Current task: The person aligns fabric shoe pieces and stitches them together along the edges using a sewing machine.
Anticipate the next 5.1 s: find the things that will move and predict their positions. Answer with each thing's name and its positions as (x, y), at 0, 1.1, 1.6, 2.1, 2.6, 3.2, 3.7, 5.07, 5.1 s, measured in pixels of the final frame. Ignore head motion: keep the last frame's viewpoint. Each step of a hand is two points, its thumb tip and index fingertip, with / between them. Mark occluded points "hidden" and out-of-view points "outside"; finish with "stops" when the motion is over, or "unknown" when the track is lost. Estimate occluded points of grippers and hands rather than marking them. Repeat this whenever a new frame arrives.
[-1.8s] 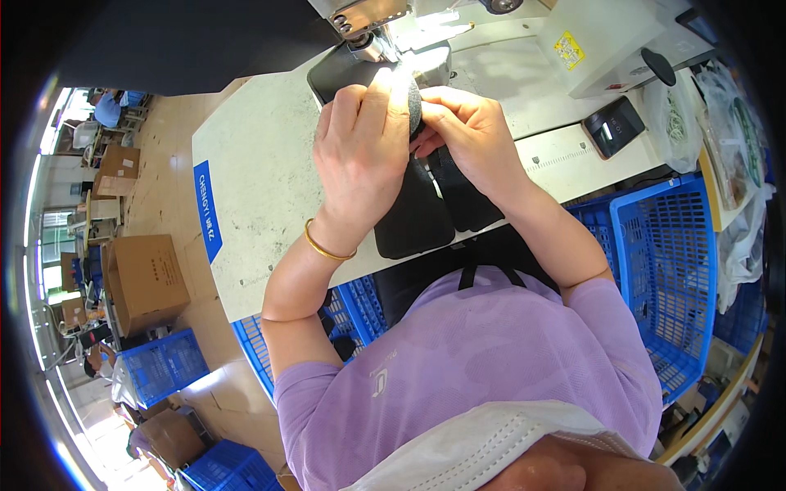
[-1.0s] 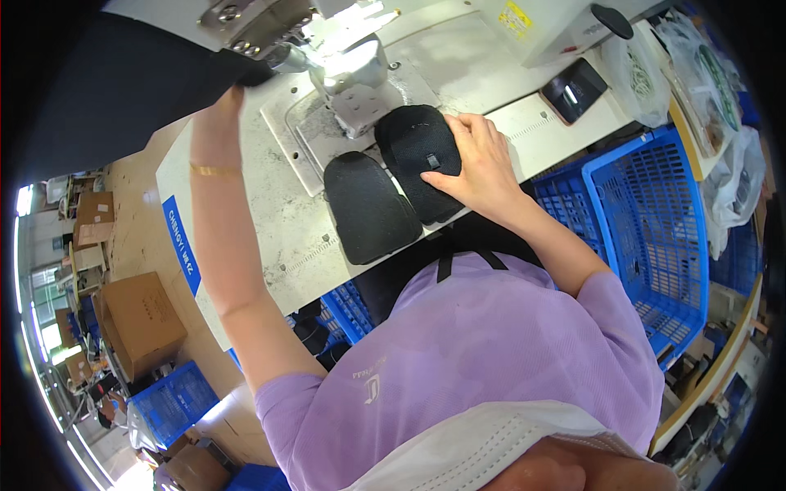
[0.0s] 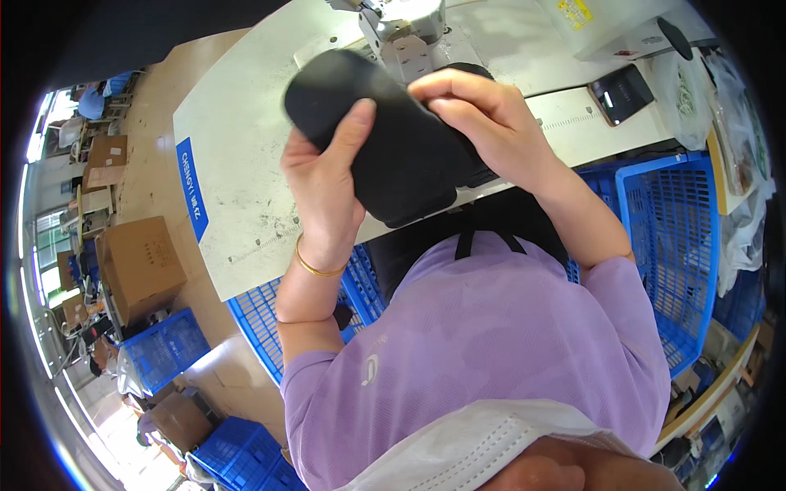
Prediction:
black leather shoe tongue piece: (378, 135) (317, 71) (326, 20) (363, 6) outside outside outside (359, 53) (360, 50)
left hand: (366, 109)/(350, 86) (335, 45)/(324, 31) (320, 3)/outside (376, 75)/(362, 41) (364, 76)/(375, 48) (356, 64)/(368, 35) (360, 56)/(369, 27) (389, 116)/(406, 99) (392, 115)/(409, 99)
right hand: (435, 109)/(415, 107) (424, 97)/(410, 103) (407, 49)/(400, 68) (404, 62)/(391, 65) (391, 94)/(362, 63) (382, 89)/(352, 45) (375, 92)/(355, 34) (422, 100)/(417, 112) (423, 99)/(419, 112)

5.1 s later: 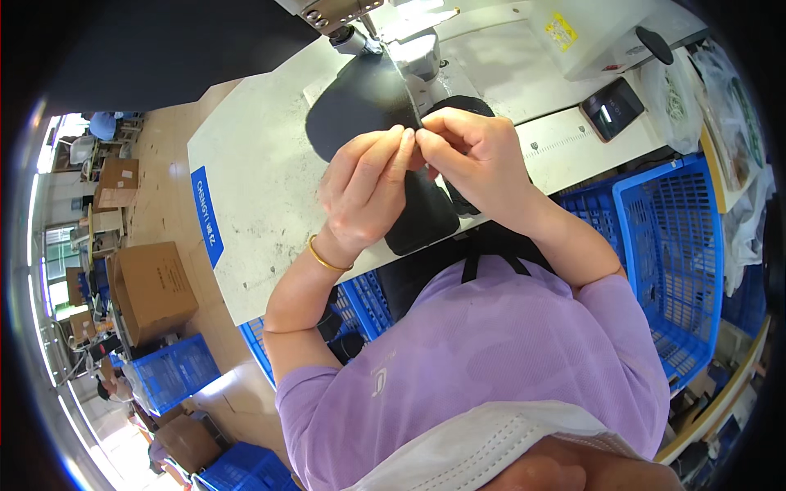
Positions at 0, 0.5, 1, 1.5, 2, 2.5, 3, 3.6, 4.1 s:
black leather shoe tongue piece: (362, 106) (336, 87) (300, 81) (302, 78) (338, 52) (356, 91) (356, 92) (373, 100) (323, 68)
black mesh tongue lining: (463, 106) (463, 106) (463, 106) (463, 106) (463, 106) (463, 106) (463, 106) (463, 106) (465, 152)
left hand: (395, 150)/(409, 135) (387, 120)/(391, 95) (362, 88)/(371, 65) (365, 89)/(371, 66) (368, 83)/(374, 59) (346, 143)/(358, 107) (386, 149)/(396, 104) (394, 114)/(377, 81) (303, 28)/(318, 37)
right hand: (422, 135)/(419, 147) (413, 100)/(401, 113) (405, 89)/(395, 105) (413, 102)/(401, 115) (417, 104)/(407, 120) (399, 130)/(385, 128) (416, 121)/(392, 124) (408, 100)/(386, 103) (475, 164)/(496, 121)

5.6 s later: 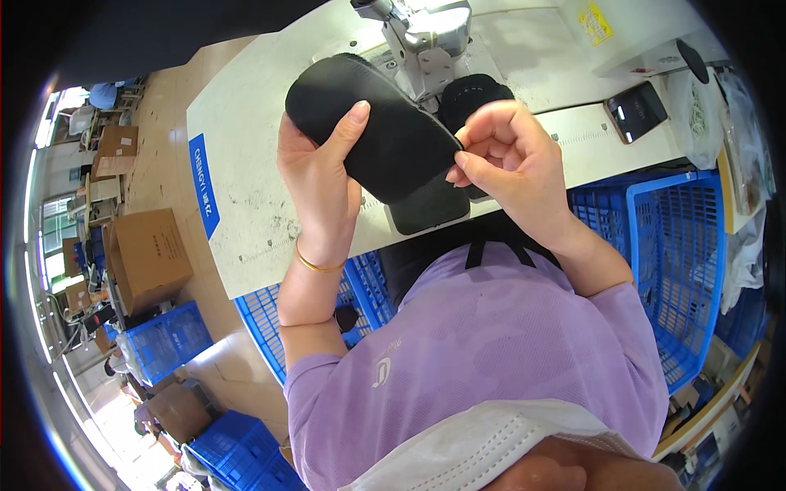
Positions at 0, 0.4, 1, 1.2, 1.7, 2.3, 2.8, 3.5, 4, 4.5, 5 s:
black leather shoe tongue piece: (373, 128) (378, 65) (369, 61) (391, 56) (382, 35) (355, 20) (338, 16) (365, 52) (382, 73) (360, 59) (314, 45)
left hand: (363, 105)/(336, 84) (359, 25)/(348, 13) (329, 10)/(341, 6) (363, 47)/(348, 19) (395, 97)/(407, 72) (378, 81)/(393, 46) (389, 67)/(392, 44) (391, 100)/(421, 56) (406, 128)/(424, 108) (409, 104)/(425, 83) (387, 66)/(398, 47)
right hand: (465, 151)/(461, 148) (450, 69)/(436, 82) (435, 61)/(422, 78) (436, 59)/(420, 72) (411, 123)/(386, 88) (388, 110)/(365, 63) (394, 92)/(370, 44) (436, 93)/(405, 85) (449, 112)/(436, 126) (443, 92)/(433, 106) (431, 56)/(417, 71)

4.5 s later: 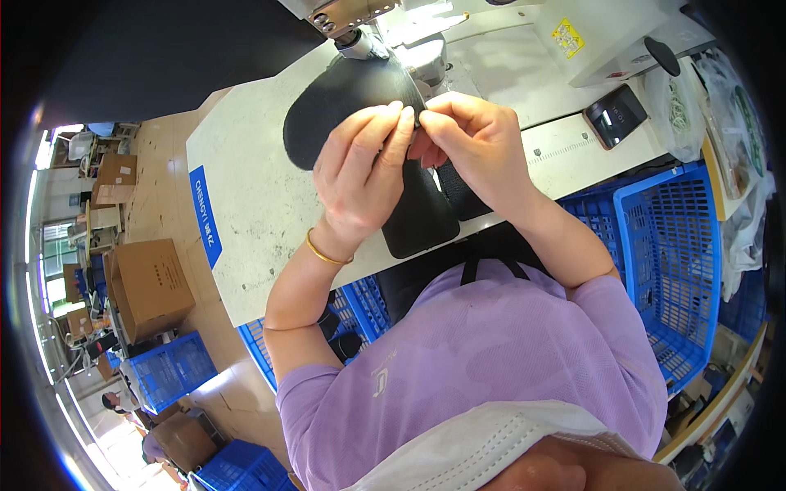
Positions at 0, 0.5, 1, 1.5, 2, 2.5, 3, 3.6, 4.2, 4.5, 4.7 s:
black leather shoe tongue piece: (346, 96) (306, 85) (310, 75) (368, 70) (356, 90) (356, 95) (345, 77) (367, 105) hidden hidden hidden
black leather shoe tongue piece: (420, 216) (420, 216) (420, 216) (420, 216) (420, 216) (420, 216) (420, 216) (420, 216) (409, 195) (365, 183) (396, 181)
black mesh tongue lining: (463, 193) (463, 193) (463, 193) (463, 193) (463, 193) (463, 193) (463, 193) (463, 193) (467, 151) (466, 117) (445, 168)
left hand: (395, 133)/(408, 112) (373, 97)/(381, 79) (376, 92)/(380, 70) (366, 85)/(359, 59) (358, 132)/(367, 97) (396, 140)/(406, 102) (380, 111)/(397, 78) (298, 50)/(313, 39) (414, 189)/(370, 150) (366, 160)/(352, 133) (401, 161)/(391, 134)
right hand: (425, 119)/(417, 133) (412, 86)/(400, 102) (418, 102)/(403, 113) (420, 121)/(410, 132) (398, 142)/(394, 141) (415, 127)/(401, 128) (408, 100)/(393, 110) (474, 142)/(492, 109) (482, 153)/(498, 127) (517, 110)/(533, 89) (433, 148)/(417, 134)

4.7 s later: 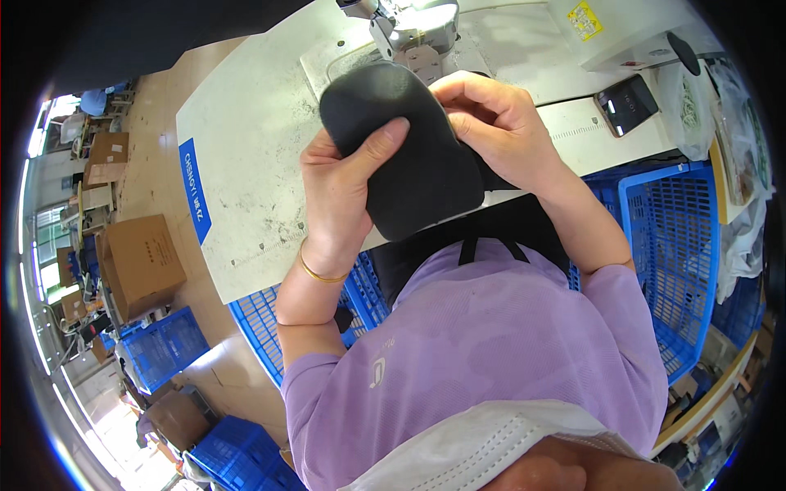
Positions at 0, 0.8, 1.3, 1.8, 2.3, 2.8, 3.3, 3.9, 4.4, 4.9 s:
black leather shoe tongue piece: (402, 150) (362, 144) (358, 99) (343, 39) (371, 7) (379, 4) outside outside outside (360, 35)
black mesh tongue lining: (461, 137) (408, 108) (400, 83) hidden hidden hidden hidden hidden hidden hidden
left hand: (401, 130)/(392, 101) (349, 98)/(338, 83) (344, 86)/(326, 69) (343, 13)/(332, 6) (367, 55)/(317, 24) (379, 91)/(390, 60) (367, 96)/(386, 57) (375, 70)/(379, 43) (364, 53)/(377, 26) (392, 87)/(414, 53)
right hand: (437, 118)/(420, 102) (443, 135)/(448, 138) (440, 140)/(433, 134) (426, 58)/(417, 69) (416, 64)/(405, 60) (406, 109)/(380, 76) (393, 117)/(366, 68) (383, 100)/(362, 44) (400, 98)/(375, 50) (423, 96)/(390, 73)

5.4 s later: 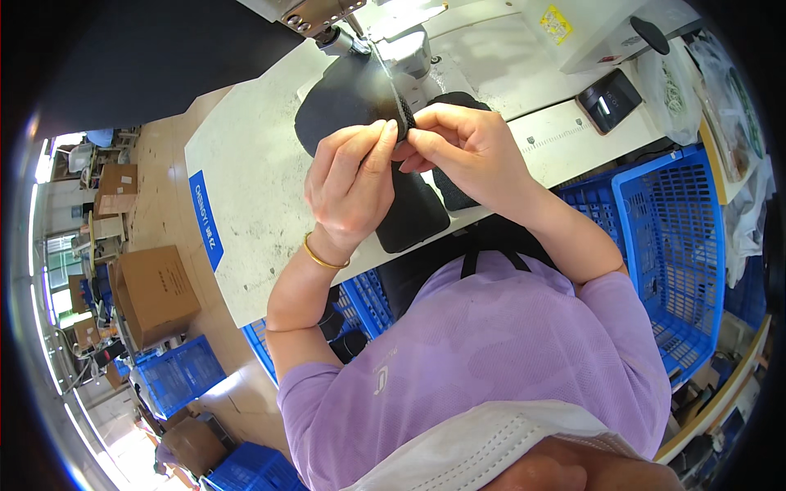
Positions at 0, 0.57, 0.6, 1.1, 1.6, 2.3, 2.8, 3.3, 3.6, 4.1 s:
black leather shoe tongue piece: (350, 102) (338, 100) (341, 96) (300, 80) (296, 73) (353, 78) (334, 91) (334, 84) (325, 69) (356, 94)
left hand: (378, 143)/(390, 123) (377, 137)/(390, 114) (376, 133)/(390, 111) (353, 102)/(363, 80) (355, 87)/(359, 64) (348, 104)/(344, 57) (364, 137)/(371, 95) (377, 124)/(385, 88) (369, 109)/(375, 83) (363, 87)/(327, 73)
right hand: (418, 131)/(403, 142) (417, 123)/(415, 140) (417, 120)/(412, 136) (393, 79)/(381, 104) (402, 102)/(386, 113) (392, 125)/(383, 138) (389, 132)/(374, 133) (401, 109)/(385, 116) (394, 95)/(385, 110) (398, 111)/(380, 94)

